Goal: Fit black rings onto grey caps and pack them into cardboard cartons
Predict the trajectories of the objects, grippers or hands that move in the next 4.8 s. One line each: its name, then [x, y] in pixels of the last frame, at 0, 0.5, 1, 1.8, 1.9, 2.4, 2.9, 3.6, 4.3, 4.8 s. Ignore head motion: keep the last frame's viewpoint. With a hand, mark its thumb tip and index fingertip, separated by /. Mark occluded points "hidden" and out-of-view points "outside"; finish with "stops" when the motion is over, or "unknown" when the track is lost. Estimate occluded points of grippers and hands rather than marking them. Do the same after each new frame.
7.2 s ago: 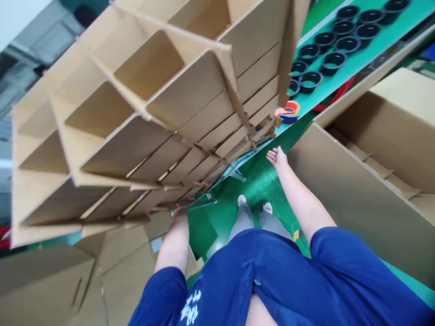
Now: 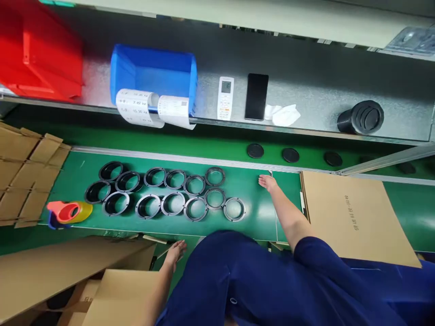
dark grey round cap: [255, 150] [255, 150] [237, 184] [223, 207] [223, 208] [227, 208] [224, 220] [237, 208] [241, 212] [241, 212]
left hand: [184, 240]/[186, 242] [180, 255]/[178, 259] [222, 190]/[231, 186] [202, 206]/[225, 200] [202, 206]/[227, 200] [206, 203]/[233, 199] [209, 209]/[230, 207] [201, 232]/[207, 229] [195, 235]/[199, 230] [197, 233]/[197, 234]
right hand: [261, 175]/[260, 177] [253, 152]/[258, 156] [254, 198]/[255, 201] [234, 209]/[224, 207] [235, 208]/[224, 208] [251, 203]/[234, 203] [228, 241]/[220, 217] [231, 220]/[233, 199] [242, 195]/[244, 185] unknown

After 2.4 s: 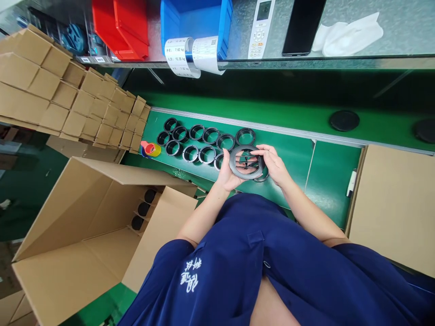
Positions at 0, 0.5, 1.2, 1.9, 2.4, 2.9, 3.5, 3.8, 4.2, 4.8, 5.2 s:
dark grey round cap: [245, 162] [242, 172] [260, 171] [262, 175] stops
dark grey round cap: [344, 120] [344, 120] [344, 120] [344, 120] hidden hidden [238, 159] [241, 164] [243, 166] [241, 167] [232, 171]
left hand: [225, 149]/[251, 151] [229, 159]/[249, 162] [222, 180]/[229, 181] [218, 182]/[222, 179] [220, 181]/[220, 182] [230, 153]/[235, 150] [218, 152]/[240, 148] [222, 156]/[243, 153] [224, 157]/[245, 156] [222, 158]/[241, 157] [222, 161]/[239, 163]
right hand: [266, 153]/[251, 154] [240, 188]/[238, 168] [252, 180]/[258, 162] [267, 159]/[272, 149] unknown

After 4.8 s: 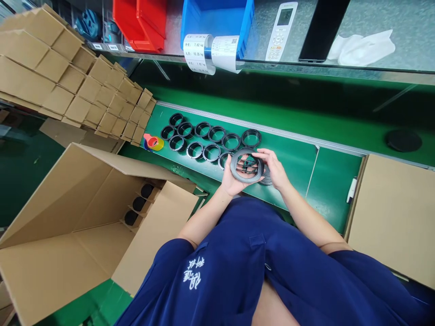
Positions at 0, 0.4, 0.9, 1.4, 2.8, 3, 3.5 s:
dark grey round cap: [266, 178] [266, 178] [266, 178] [266, 178] [154, 212] [137, 224] [139, 237]
dark grey round cap: [247, 166] [235, 169] [253, 137] [267, 142] [238, 156] [180, 198] [154, 178]
black plastic ring: hidden hidden hidden hidden [144, 217] [125, 228] [125, 241]
black plastic ring: [251, 139] [251, 139] hidden hidden [228, 163] [164, 208] hidden
left hand: [230, 155]/[249, 156] [228, 159]/[244, 162] [204, 174]/[212, 174] [209, 171]/[216, 171] [151, 210]/[131, 217] [132, 221]/[116, 230] [127, 234]/[121, 240]
right hand: [262, 163]/[248, 160] [233, 181]/[233, 156] [244, 146]/[253, 130] [263, 134]/[270, 125] [240, 157]/[237, 151] [178, 195]/[180, 190] [156, 174]/[161, 171]

